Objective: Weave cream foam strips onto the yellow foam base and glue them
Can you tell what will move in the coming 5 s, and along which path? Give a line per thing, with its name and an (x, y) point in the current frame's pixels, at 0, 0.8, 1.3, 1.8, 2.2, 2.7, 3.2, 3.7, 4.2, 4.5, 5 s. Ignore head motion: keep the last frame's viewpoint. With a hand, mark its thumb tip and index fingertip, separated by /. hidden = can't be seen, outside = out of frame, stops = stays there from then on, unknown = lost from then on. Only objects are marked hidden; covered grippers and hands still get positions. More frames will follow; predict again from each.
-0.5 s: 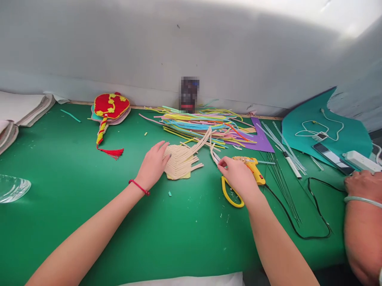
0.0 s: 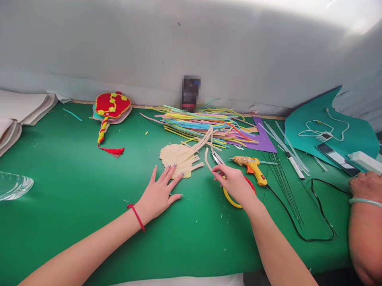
woven cream strips on yellow foam base: (177, 160) (177, 160) (177, 160) (177, 160) (179, 160) (182, 161) (184, 164) stops
cream foam strip: (208, 164) (196, 169) (197, 169) (198, 169) (214, 159) (228, 156) (226, 156) (221, 153) (212, 153) (217, 154) (188, 183)
left hand: (181, 193)/(183, 174) (185, 173)/(182, 178) (185, 175)/(182, 180) (184, 175)/(183, 180) (170, 153)/(165, 147) (173, 154)/(164, 150) (179, 156)/(170, 152) (181, 158)/(172, 155) (190, 171)/(192, 155) (190, 173)/(196, 159) (178, 178)/(179, 176)
right hand: (214, 173)/(212, 175) (201, 178)/(192, 174) (201, 177)/(193, 175) (201, 178)/(193, 175) (212, 171)/(210, 172) (223, 165)/(222, 166) (221, 165)/(220, 166) (215, 164)/(214, 164) (211, 166)/(208, 166) (215, 165)/(213, 165) (203, 183)/(199, 188)

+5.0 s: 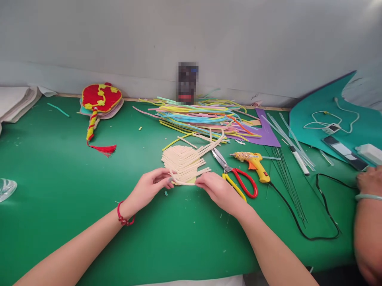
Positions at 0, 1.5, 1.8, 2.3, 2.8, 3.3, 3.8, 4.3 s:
cream foam strip: (184, 184) (185, 211) (185, 221) (186, 215) (185, 209) (183, 206) (182, 199) (182, 198)
left hand: (173, 178)/(175, 175) (183, 212)/(184, 218) (186, 220)/(183, 226) (185, 212)/(182, 216) (184, 209)/(180, 212) (180, 198)/(175, 205) (178, 188)/(174, 192) (173, 183)/(172, 188)
right hand: (200, 183)/(196, 188) (200, 205)/(189, 210) (198, 213)/(189, 214) (198, 208)/(187, 207) (182, 209)/(184, 213) (180, 203)/(185, 211) (181, 199)/(183, 206) (179, 196)/(180, 203)

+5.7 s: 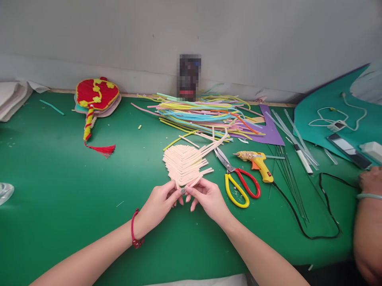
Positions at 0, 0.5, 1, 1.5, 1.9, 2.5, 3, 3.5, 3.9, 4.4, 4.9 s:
left hand: (183, 189)/(181, 198) (184, 185)/(183, 190) (185, 187)/(185, 192) (174, 195)/(178, 177) (179, 210)/(183, 186) (186, 211)/(185, 186) (185, 209)/(184, 184) (179, 184)/(180, 186) (183, 183)/(180, 187) (185, 186)/(183, 187) (184, 186)/(180, 189)
right hand: (186, 188)/(188, 190) (190, 184)/(192, 187) (198, 177)/(198, 180) (192, 175)/(194, 180) (192, 177)/(196, 183) (195, 177)/(202, 176) (196, 178)/(200, 181) (196, 178)/(200, 181) (196, 178)/(199, 182) (191, 187)/(186, 188) (192, 185)/(188, 190)

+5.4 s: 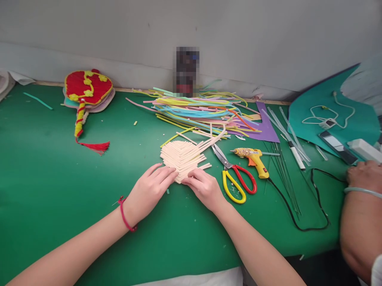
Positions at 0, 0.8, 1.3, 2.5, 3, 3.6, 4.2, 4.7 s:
cream foam strip: (181, 182) (180, 180) (182, 180) (183, 178) (180, 175) stops
yellow hot glue gun: (254, 156) (254, 156) (254, 156) (224, 173) (218, 174) (218, 174) (221, 173) (225, 173)
left hand: (170, 181)/(178, 176) (177, 205)/(181, 180) (176, 204)/(180, 180) (180, 178)/(179, 182) (175, 171)/(175, 175) stops
right hand: (187, 180)/(183, 183) (188, 179)/(183, 181) (255, 171)/(255, 170) (216, 183)/(228, 173) (216, 184)/(221, 176) (217, 185)/(219, 176) (221, 186)/(224, 177) (224, 186)/(227, 177)

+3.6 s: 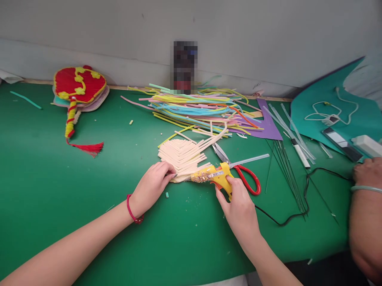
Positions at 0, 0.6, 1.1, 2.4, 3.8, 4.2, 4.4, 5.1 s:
cream foam strip: (180, 176) (180, 175) (180, 175) (179, 159) (178, 159) (177, 176) (178, 176) (181, 179)
yellow hot glue gun: (220, 175) (223, 174) (227, 174) (204, 167) (204, 174) (247, 162) (252, 159) (252, 159)
left hand: (173, 173)/(174, 177) (173, 173)/(174, 177) (173, 173)/(174, 178) (168, 162)/(167, 166) (168, 163)/(167, 166) (163, 162)/(164, 163) (167, 167)/(169, 170) (167, 172)/(169, 174)
right hand: (219, 187)/(221, 177) (224, 187)/(227, 178) (227, 188)/(230, 178) (212, 180)/(210, 171) (212, 187)/(210, 177) (239, 173)/(250, 168) (245, 165)/(257, 163) (204, 170)/(202, 175)

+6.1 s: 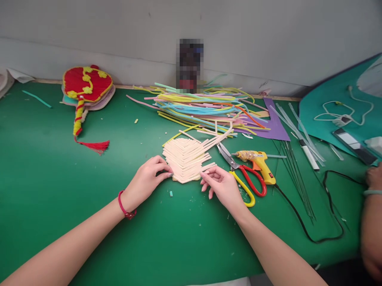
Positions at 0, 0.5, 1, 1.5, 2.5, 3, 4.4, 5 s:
cream foam strip: (190, 136) (190, 136) (190, 136) (190, 136) (190, 136) (190, 136) (190, 136) (207, 122)
left hand: (172, 171)/(172, 176) (186, 210)/(183, 181) (189, 211)/(186, 182) unknown
right hand: (200, 172)/(203, 177) (199, 172)/(203, 177) (198, 171)/(205, 176) (204, 179)/(202, 171) (193, 195)/(192, 174) (192, 195)/(193, 172) (236, 158)/(230, 157) (258, 169)/(267, 170)

